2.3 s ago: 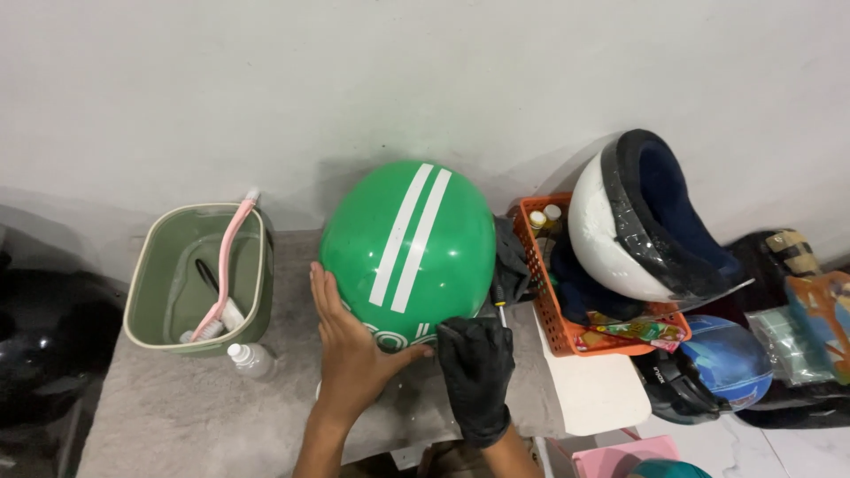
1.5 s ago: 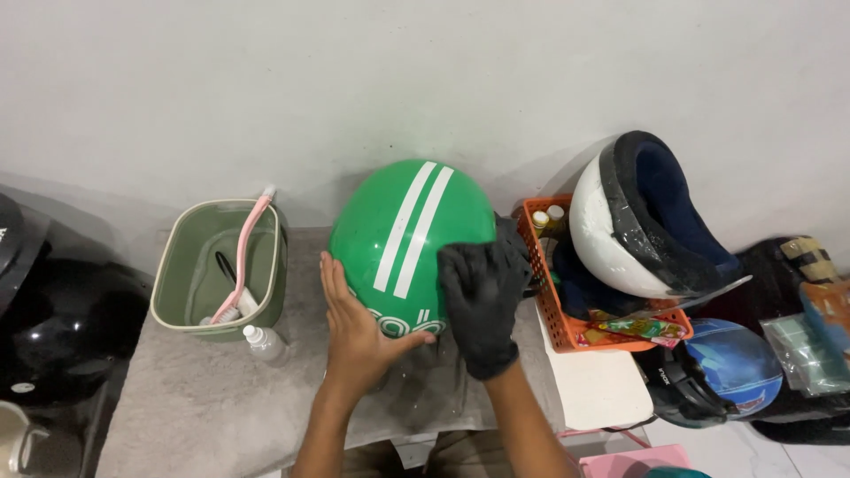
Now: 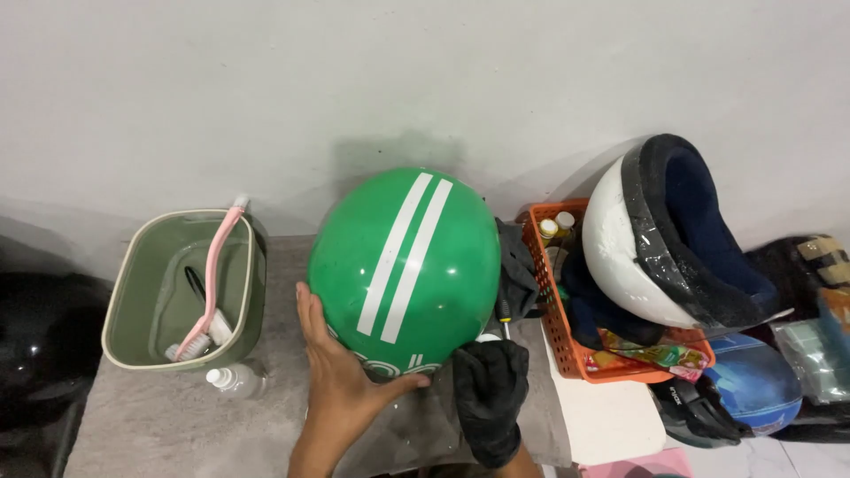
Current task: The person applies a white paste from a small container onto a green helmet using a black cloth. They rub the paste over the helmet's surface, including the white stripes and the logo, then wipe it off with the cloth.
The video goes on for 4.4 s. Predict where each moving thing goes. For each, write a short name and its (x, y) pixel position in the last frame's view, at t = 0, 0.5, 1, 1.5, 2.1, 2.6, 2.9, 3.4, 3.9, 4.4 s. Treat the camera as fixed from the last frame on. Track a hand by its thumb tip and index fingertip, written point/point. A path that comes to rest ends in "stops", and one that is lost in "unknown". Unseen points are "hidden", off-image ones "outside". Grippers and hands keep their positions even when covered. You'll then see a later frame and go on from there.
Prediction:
left hand: (427, 382)/(307, 295) (426, 382)/(308, 296) (426, 382)/(307, 298) (426, 381)/(308, 297) (426, 383)/(308, 300) (424, 384)/(307, 305) (427, 378)/(308, 298) (399, 379)/(307, 293) (297, 330)/(286, 295) (341, 340)/(290, 304)
right hand: (463, 353)/(464, 356) (457, 351)/(453, 354) (475, 334)/(489, 328) (474, 331)/(479, 317) (409, 310)/(409, 309) (418, 294)/(427, 292) (430, 261)/(434, 261) (453, 347)/(450, 345) (518, 289)/(515, 276) (501, 277)/(498, 250)

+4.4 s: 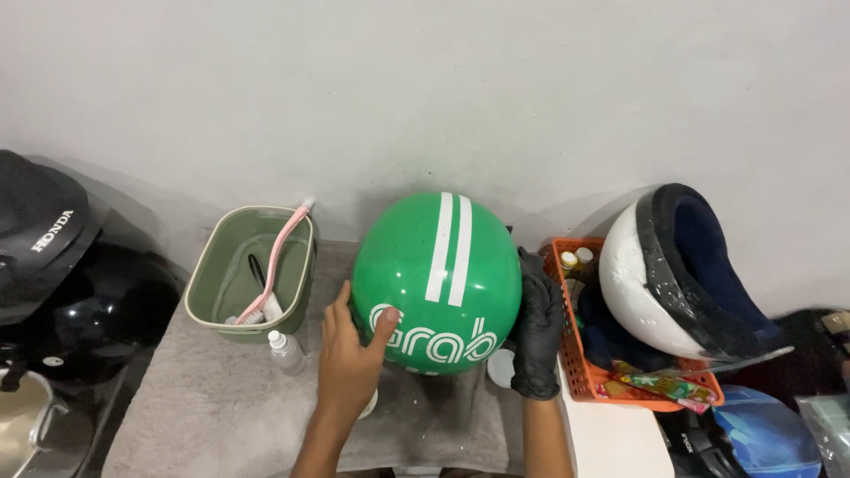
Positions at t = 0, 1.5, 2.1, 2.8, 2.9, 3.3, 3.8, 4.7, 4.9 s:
green Grab helmet: (436, 283) (434, 274) (430, 269) (434, 267) (435, 262) (441, 266) (425, 272) stops
small white paste container: (365, 401) (365, 401) (365, 401) (365, 401) (365, 401) (361, 400) (356, 399) (358, 402) (347, 402)
small black cloth: hidden (483, 320) hidden hidden hidden (479, 324) (474, 328) (477, 344) (474, 351)
left hand: (391, 311)/(346, 284) (403, 285)/(386, 252) (404, 280)/(390, 250) (403, 280)/(389, 250) (403, 278)/(390, 248) (404, 308)/(372, 277) (378, 413)/(335, 381) (381, 417)/(348, 377) (376, 414)/(344, 376)
right hand: (527, 283)/(526, 262) (475, 339)/(484, 316) (462, 343)/(473, 330) (481, 298)/(474, 291) (476, 331)/(469, 320) (471, 333)/(470, 326) (465, 336)/(467, 328) (463, 334)/(473, 327) (456, 343)/(472, 323)

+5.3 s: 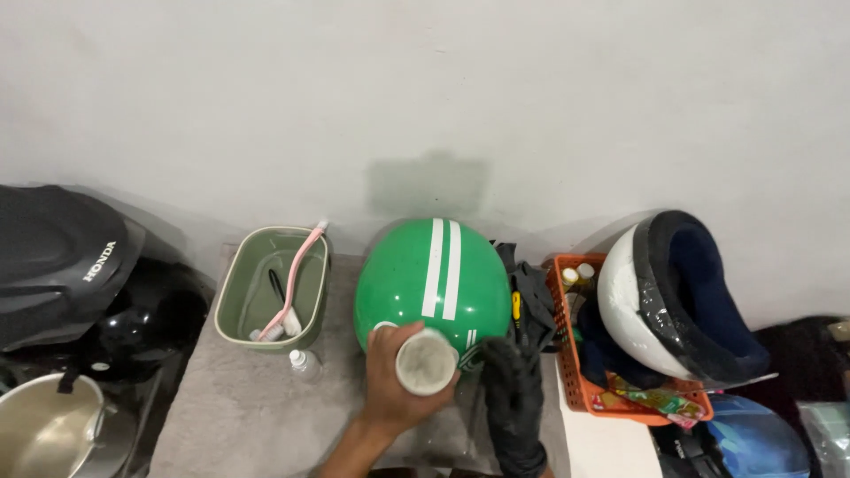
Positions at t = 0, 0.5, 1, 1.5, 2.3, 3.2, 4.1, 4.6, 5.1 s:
small white paste container: (426, 364) (436, 345) (437, 343) (432, 326) (429, 311) (375, 350) (353, 401) stops
small black cloth: (494, 356) (467, 345) (462, 342) (499, 325) (449, 313) (485, 287) (509, 288) hidden hidden
left hand: (457, 374)/(418, 329) (463, 362)/(431, 312) (453, 350)/(431, 310) (456, 336)/(424, 293) (446, 322)/(422, 281) (411, 359)/(352, 327) (412, 396)/(344, 338) (420, 384)/(344, 301) (434, 330)/(356, 278)
right hand: (494, 367)/(488, 346) (465, 364)/(456, 339) (457, 375)/(447, 339) (502, 339)/(486, 324) (440, 337)/(439, 304) (494, 300)/(478, 282) (499, 295)/(517, 279) (529, 303)/(529, 283) (519, 285)/(525, 272)

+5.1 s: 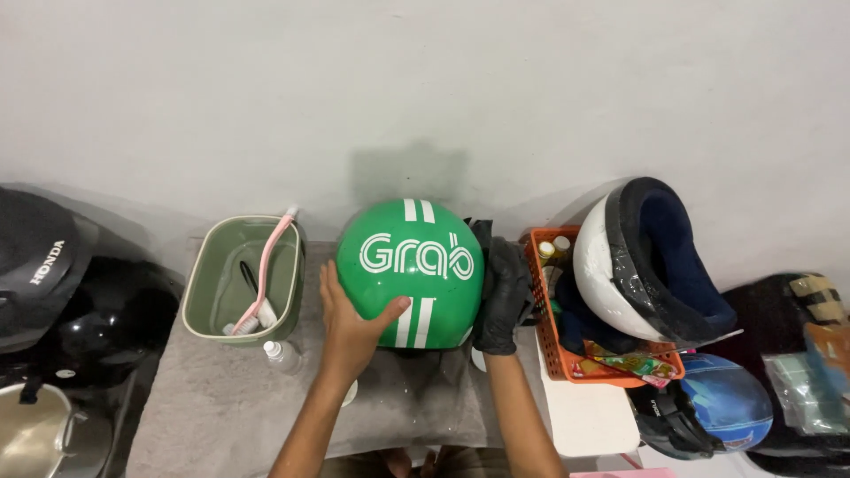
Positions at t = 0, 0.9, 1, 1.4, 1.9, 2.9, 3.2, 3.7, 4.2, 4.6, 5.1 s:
green Grab helmet: (410, 274) (399, 260) (399, 263) (398, 264) (403, 268) (414, 271) (418, 263) (417, 248) (423, 258) (409, 279) (404, 276)
left hand: (412, 305)/(331, 259) (389, 259)/(374, 233) (387, 260)/(373, 234) (383, 260)/(374, 234) (380, 260)/(373, 233) (381, 254)/(375, 232) (383, 252)/(376, 229) (374, 260)/(369, 238) (390, 220)/(390, 225) stops
right hand: (497, 256)/(503, 243) (419, 288)/(420, 264) (422, 281)/(420, 262) (414, 282)/(410, 266) (409, 261)/(419, 253) (414, 217)/(410, 215) (409, 201)/(404, 199) (439, 248)/(434, 244) unknown

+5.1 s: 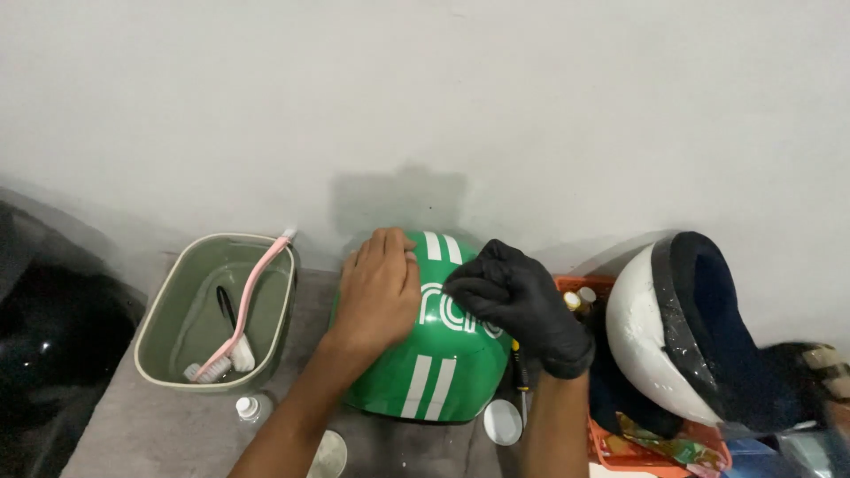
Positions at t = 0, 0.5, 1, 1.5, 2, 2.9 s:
small black cloth: (457, 287) (454, 310) (449, 311) (457, 290) (460, 285) (468, 277)
left hand: (411, 264)/(413, 262) (417, 255)/(418, 253) (417, 256)/(419, 252) (416, 257)/(417, 245) (417, 257)/(420, 247) (419, 260)/(422, 255)

